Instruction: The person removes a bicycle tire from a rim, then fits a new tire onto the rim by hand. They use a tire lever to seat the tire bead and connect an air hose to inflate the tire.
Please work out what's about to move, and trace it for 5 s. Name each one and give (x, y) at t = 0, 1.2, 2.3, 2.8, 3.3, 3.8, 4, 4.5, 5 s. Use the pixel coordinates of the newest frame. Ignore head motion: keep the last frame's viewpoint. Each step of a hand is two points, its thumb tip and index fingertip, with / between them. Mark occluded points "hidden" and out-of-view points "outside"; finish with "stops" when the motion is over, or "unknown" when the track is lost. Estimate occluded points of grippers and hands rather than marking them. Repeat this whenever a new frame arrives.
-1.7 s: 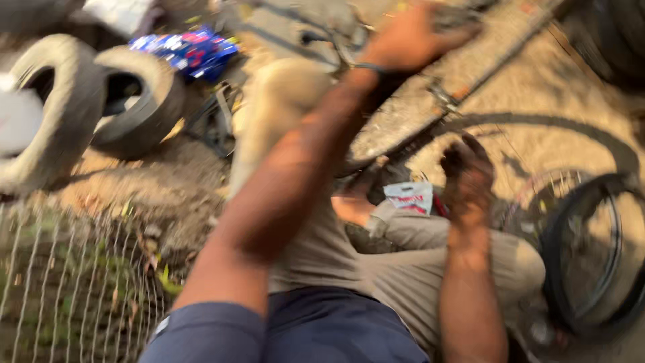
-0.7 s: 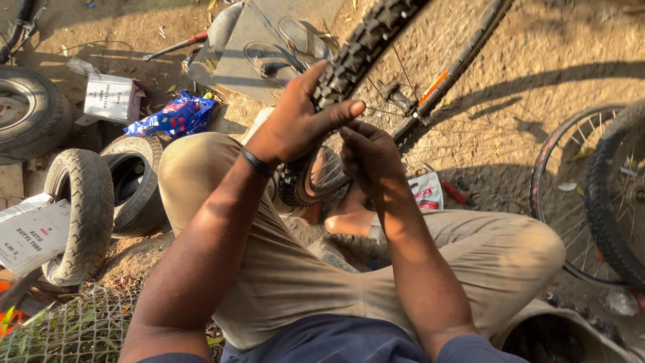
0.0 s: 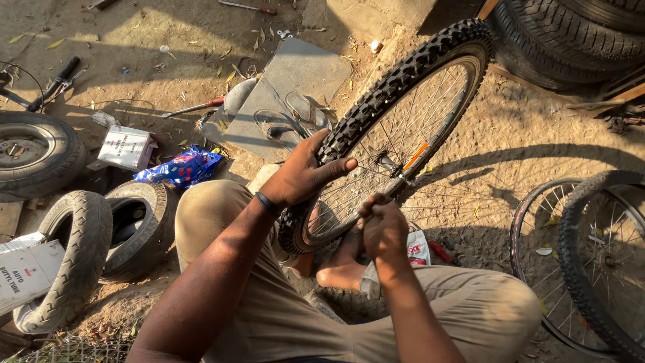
bicycle wheel with knobby black tire and orange reflector: (385, 149) (384, 163) (388, 164) (389, 166) (399, 157) (398, 156) (401, 161) (411, 157) (411, 157)
left hand: (353, 166)/(343, 144) (361, 178)/(353, 149) (365, 183)/(355, 149) (366, 181)/(356, 153) (364, 180)/(349, 142) (364, 183)/(353, 147) (366, 187)/(356, 154) (372, 192)/(345, 177) (370, 194)/(345, 178)
right hand: (380, 196)/(376, 192) (343, 198)/(342, 192) (336, 200)/(335, 197) (338, 193)/(334, 201) (341, 194)/(332, 187) (337, 196)/(328, 196) (339, 197)/(329, 203) (356, 192)/(343, 192) (358, 194)/(342, 192)

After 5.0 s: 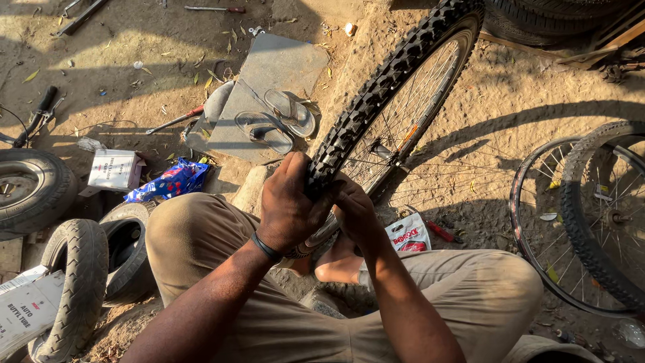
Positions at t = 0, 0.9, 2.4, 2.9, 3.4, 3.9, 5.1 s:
bicycle wheel with knobby black tire and orange reflector: (381, 141) (382, 143) (372, 152) (381, 144) (385, 142) (378, 143) (374, 144)
left hand: (338, 187)/(309, 174) (336, 188)/(310, 176) (329, 180)/(300, 178) (331, 181)/(300, 176) (343, 185)/(308, 165) (327, 178)/(300, 176) (329, 182)/(299, 179)

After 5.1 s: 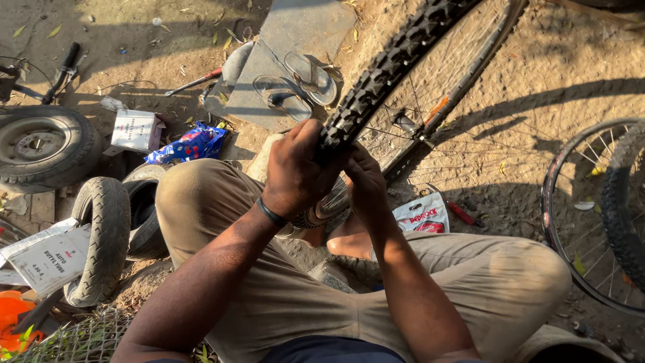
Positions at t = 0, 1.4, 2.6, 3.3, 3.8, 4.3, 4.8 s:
bicycle wheel with knobby black tire and orange reflector: (401, 113) (398, 123) (406, 144) (393, 139) (196, 72) (222, 29) (184, 2)
left hand: (348, 152)/(316, 146) (350, 155)/(315, 151) (367, 146)/(349, 116) (357, 145)/(346, 134) (231, 166)/(196, 132) (242, 100)/(221, 69) (221, 45)/(211, 43)
right hand: (348, 158)/(334, 151) (347, 161)/(334, 153) (581, 53)/(637, 21) (562, 19)/(520, 32) outside outside outside

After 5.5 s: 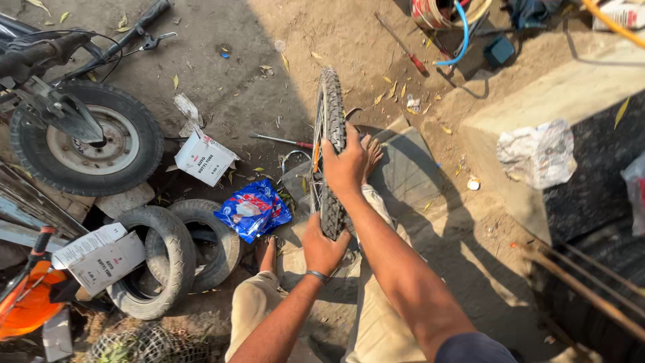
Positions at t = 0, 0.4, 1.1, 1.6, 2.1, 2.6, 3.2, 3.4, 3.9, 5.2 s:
bicycle wheel with knobby black tire and orange reflector: (328, 151) (338, 105) outside outside outside outside outside outside outside outside
yellow air hose with brass chuck: hidden outside outside outside outside (447, 6) (403, 7) (394, 14) (387, 6) (378, 0)
left hand: (351, 224)/(331, 209) (385, 84)/(346, 92) outside outside outside outside/(389, 2) outside/(249, 16) outside/(220, 28) outside outside
right hand: (324, 132)/(346, 110) (328, 58)/(342, 62) outside outside outside outside (267, 10)/(277, 21) (260, 21)/(267, 29) (256, 17)/(267, 27) (255, 10)/(266, 19)

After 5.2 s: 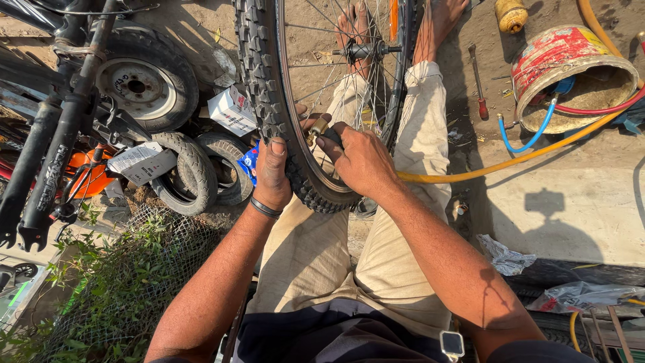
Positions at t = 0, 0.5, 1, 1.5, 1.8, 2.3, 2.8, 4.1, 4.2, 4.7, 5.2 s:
bicycle wheel with knobby black tire and orange reflector: (331, 58) (330, 59) (331, 58) (331, 57) (330, 57) (330, 58) (379, 80) (400, 76) (408, 72) (427, 63) (429, 61)
yellow air hose with brass chuck: (453, 177) (453, 176) (454, 177) (454, 176) (454, 176) (453, 177) (478, 168) (489, 161) (491, 159) (490, 151) (496, 150)
left hand: (276, 148)/(306, 119) (280, 145)/(297, 122) (279, 148)/(293, 124) (281, 149)/(298, 123) (280, 149)/(298, 122) (280, 150)/(298, 123) (382, 201)/(372, 136) (398, 208)/(389, 144) (402, 208)/(394, 142) (422, 208)/(404, 150) (427, 207)/(412, 146)
right hand: (321, 142)/(332, 139) (321, 143)/(331, 139) (322, 143)/(333, 140) (321, 143)/(332, 140) (321, 144)/(332, 139) (322, 144)/(332, 141) (377, 162)/(376, 153) (395, 166)/(390, 160) (396, 167)/(389, 160) (405, 169)/(406, 146) (408, 169)/(411, 148)

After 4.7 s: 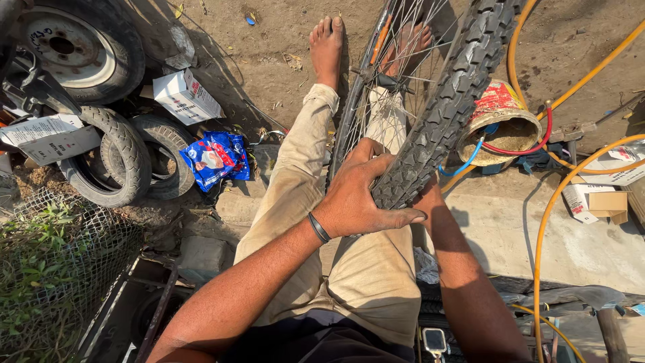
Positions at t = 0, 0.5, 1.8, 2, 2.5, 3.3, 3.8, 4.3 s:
bicycle wheel with knobby black tire and orange reflector: (418, 91) (424, 88) (401, 86) (402, 83) (401, 80) stops
yellow air hose with brass chuck: (460, 176) (463, 176) (473, 187) stops
left hand: (416, 223)/(401, 167) (423, 222)/(411, 165) (396, 214)/(383, 162) (395, 213)/(382, 162) (393, 212)/(381, 168) (391, 211)/(380, 164) (390, 212)/(379, 162) (389, 213)/(377, 160)
right hand: (384, 183)/(386, 162) (386, 184)/(390, 164) (368, 167)/(368, 160) (369, 166)/(366, 156) stops

